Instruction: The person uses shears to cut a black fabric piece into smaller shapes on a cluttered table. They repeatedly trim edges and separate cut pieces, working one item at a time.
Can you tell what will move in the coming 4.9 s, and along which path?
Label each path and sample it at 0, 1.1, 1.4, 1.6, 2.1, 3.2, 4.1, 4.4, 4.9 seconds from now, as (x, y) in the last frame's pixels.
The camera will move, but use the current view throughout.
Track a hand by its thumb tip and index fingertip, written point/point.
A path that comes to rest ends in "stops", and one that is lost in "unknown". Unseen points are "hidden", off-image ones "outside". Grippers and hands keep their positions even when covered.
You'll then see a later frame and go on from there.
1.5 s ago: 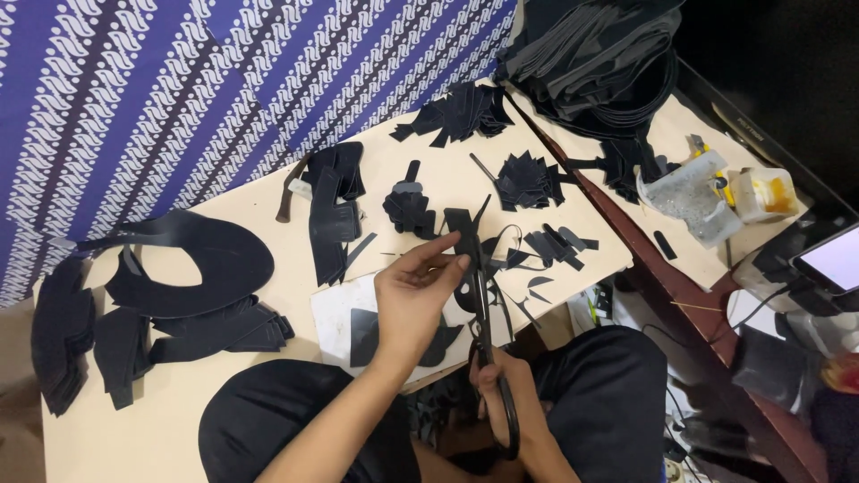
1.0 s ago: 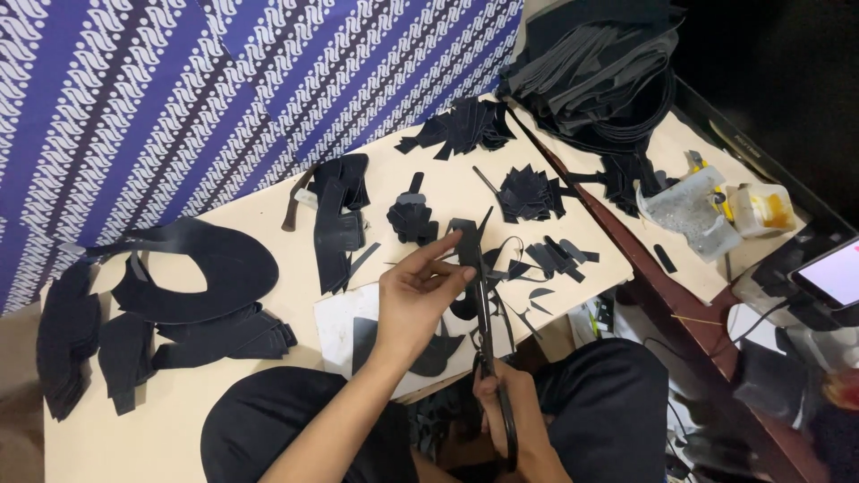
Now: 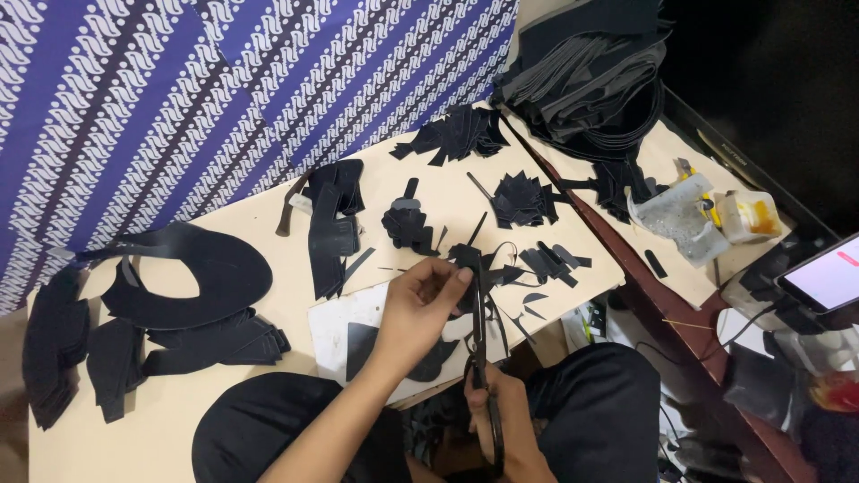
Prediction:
large black shears: (481, 349) (483, 348) (482, 348) (482, 348) (486, 340) (513, 320) (554, 323) (555, 323) (532, 330)
small black fabric strip: (464, 264) (460, 264) (458, 262) (456, 262) (448, 283) hidden hidden hidden hidden
black fabric scrap with cut-out holes: (457, 305) (457, 305) (457, 305) (457, 305) (457, 305) (457, 305) (466, 253) (450, 230) (455, 238)
left hand: (468, 273)/(462, 291) (463, 272)/(465, 284) (458, 268)/(461, 277) (456, 265)/(460, 280) (472, 284)/(469, 295) (418, 247)/(423, 249) (456, 253)/(456, 256) (444, 259)/(431, 253) (404, 332)/(410, 308)
right hand: (467, 372)/(472, 398) (487, 381)/(469, 403) (486, 384)/(471, 411) (484, 384)/(469, 414) (501, 371)/(466, 389) (517, 336)/(501, 371) (566, 330)/(532, 370) (565, 332)/(532, 370) (543, 337)/(511, 379)

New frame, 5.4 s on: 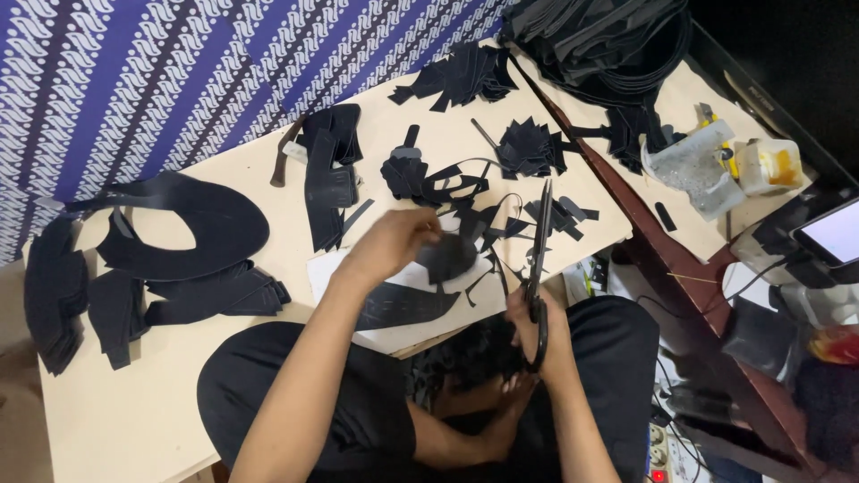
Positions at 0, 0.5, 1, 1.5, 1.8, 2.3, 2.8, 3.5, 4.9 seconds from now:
large black shears: (536, 275) (533, 239) (555, 261) (492, 288) (503, 297) (478, 302) (483, 294) (486, 303) (503, 296)
leaf-shaped black fabric piece: (448, 256) (445, 330) hidden hidden hidden hidden (437, 197) (449, 198) (500, 231)
left hand: (433, 236)/(437, 237) (457, 277)/(463, 250) (482, 241)/(464, 189) (441, 222)/(438, 192) (445, 222)/(441, 186) (457, 232)/(455, 193) (464, 239)/(465, 204) (468, 241)/(468, 205) (488, 261)/(483, 208)
right hand: (511, 292)/(512, 314) (470, 299)/(491, 280) (519, 276)/(507, 277) (481, 318)/(474, 293) (485, 319)/(482, 310) (471, 334)/(458, 322) (481, 341)/(458, 320) (473, 333)/(465, 332) (498, 327)/(482, 336)

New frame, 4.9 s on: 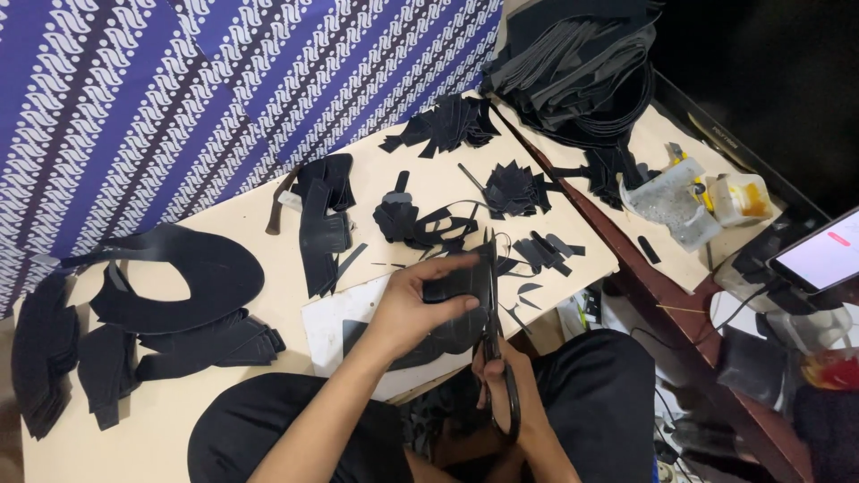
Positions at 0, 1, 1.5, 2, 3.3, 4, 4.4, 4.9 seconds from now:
large black shears: (494, 333) (482, 334) (483, 337) (469, 331) (476, 328) (470, 339) stops
leaf-shaped black fabric piece: (458, 298) (427, 299) (425, 254) (416, 236) (422, 233) (463, 220) (464, 222) (468, 234)
left hand: (476, 299)/(469, 248) (451, 288)/(445, 262) (395, 229)/(406, 220) (455, 268)/(445, 249) (455, 269)/(448, 245) (449, 264)/(443, 234) stops
right hand: (490, 364)/(475, 374) (497, 367)/(464, 382) (502, 365)/(466, 386) (472, 347)/(455, 373) (480, 365)/(462, 383) (470, 371)/(461, 390) (467, 367)/(469, 393) (457, 358)/(458, 381)

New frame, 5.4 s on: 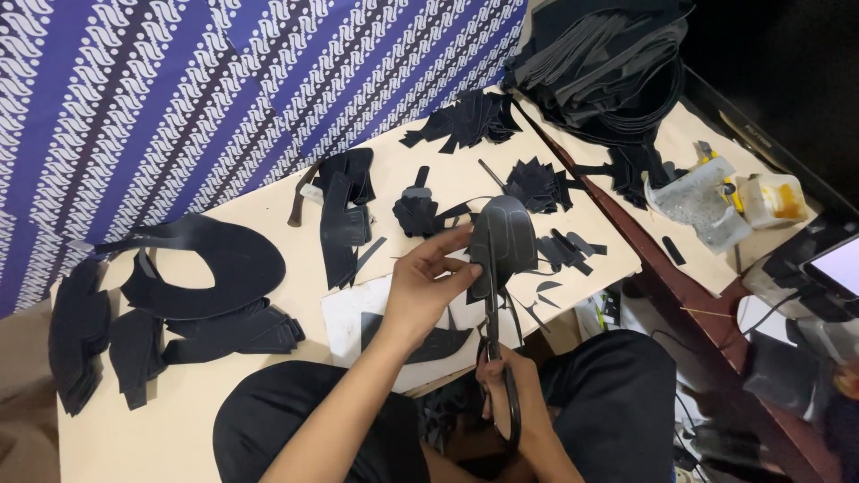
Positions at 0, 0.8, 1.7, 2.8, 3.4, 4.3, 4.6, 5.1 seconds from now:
large black shears: (493, 335) (490, 332) (491, 332) (488, 326) (479, 324) (559, 310) (530, 323) (554, 317)
leaf-shaped black fabric piece: (503, 240) (513, 272) (510, 293) (480, 267) (480, 267) (493, 274) (461, 246) (430, 213)
small rounded black fabric strip: hidden (460, 286) (454, 280) (452, 242) (450, 241) hidden hidden hidden
left hand: (477, 267)/(471, 234) (471, 266)/(471, 280) (479, 278)/(471, 295) (461, 258)/(448, 267) (458, 257)/(452, 265) (497, 285)/(467, 281) (460, 247)/(443, 227) (429, 217)/(408, 225)
right hand: (486, 357)/(481, 382) (499, 367)/(476, 385) (501, 367)/(471, 380) (496, 353)/(485, 381) (489, 348)/(477, 383) (566, 323)/(534, 354) (535, 339)/(513, 358) (548, 335)/(527, 353)

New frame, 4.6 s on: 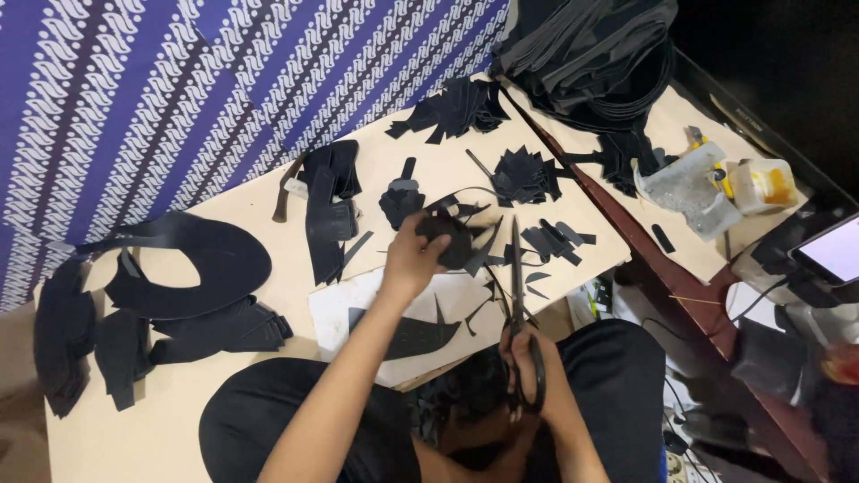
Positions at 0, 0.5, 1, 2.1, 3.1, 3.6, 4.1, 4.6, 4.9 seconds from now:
large black shears: (518, 315) (543, 308) (475, 330) (481, 334) (497, 324) (490, 329) (486, 329) stops
leaf-shaped black fabric piece: (448, 239) (415, 205) (434, 231) (448, 242) (469, 259) (463, 267) (458, 279) (448, 255) (442, 250)
left hand: (448, 239)/(430, 219) (415, 209)/(394, 218) (436, 253)/(438, 222) (455, 267)/(454, 235) (476, 285)/(479, 241) (470, 266)/(473, 260) (469, 277)/(471, 284) (458, 263)/(467, 268) (454, 258)/(458, 264)
right hand: (523, 331)/(503, 351) (537, 327)/(517, 345) (474, 368)/(451, 347) (472, 365)/(466, 369) (495, 361)/(479, 369) (483, 363)/(471, 375) (499, 368)/(466, 370) (500, 368)/(473, 379) (494, 367)/(476, 386)

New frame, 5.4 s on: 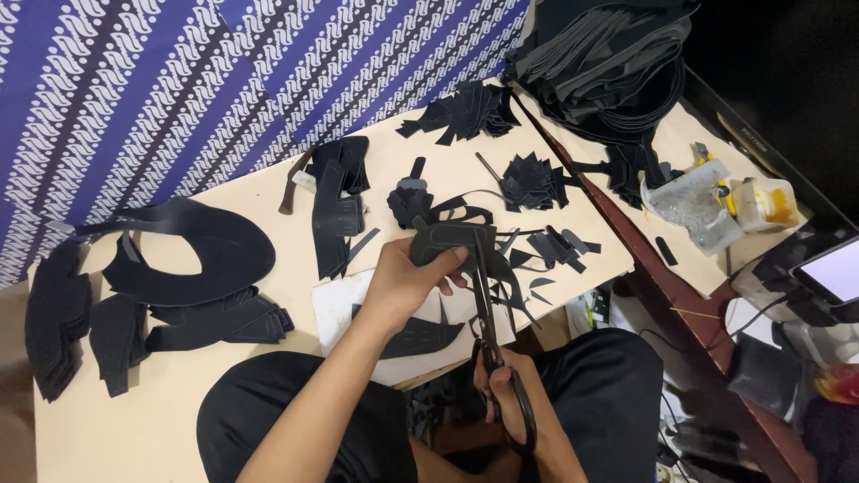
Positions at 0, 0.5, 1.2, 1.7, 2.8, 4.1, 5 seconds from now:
leaf-shaped black fabric piece: (454, 246) (464, 238) (473, 241) (483, 245) (495, 264) hidden hidden
left hand: (464, 251)/(466, 261) (472, 261)/(465, 249) (467, 262)/(461, 242) (465, 257)/(464, 228) (478, 273)/(479, 235) (471, 259)/(471, 271) (477, 266)/(470, 280)
right hand: (495, 367)/(482, 392) (485, 362)/(466, 376) (492, 357)/(471, 374) (491, 368)/(477, 385) (496, 357)/(480, 375) (499, 363)/(476, 380) (502, 359)/(473, 376)

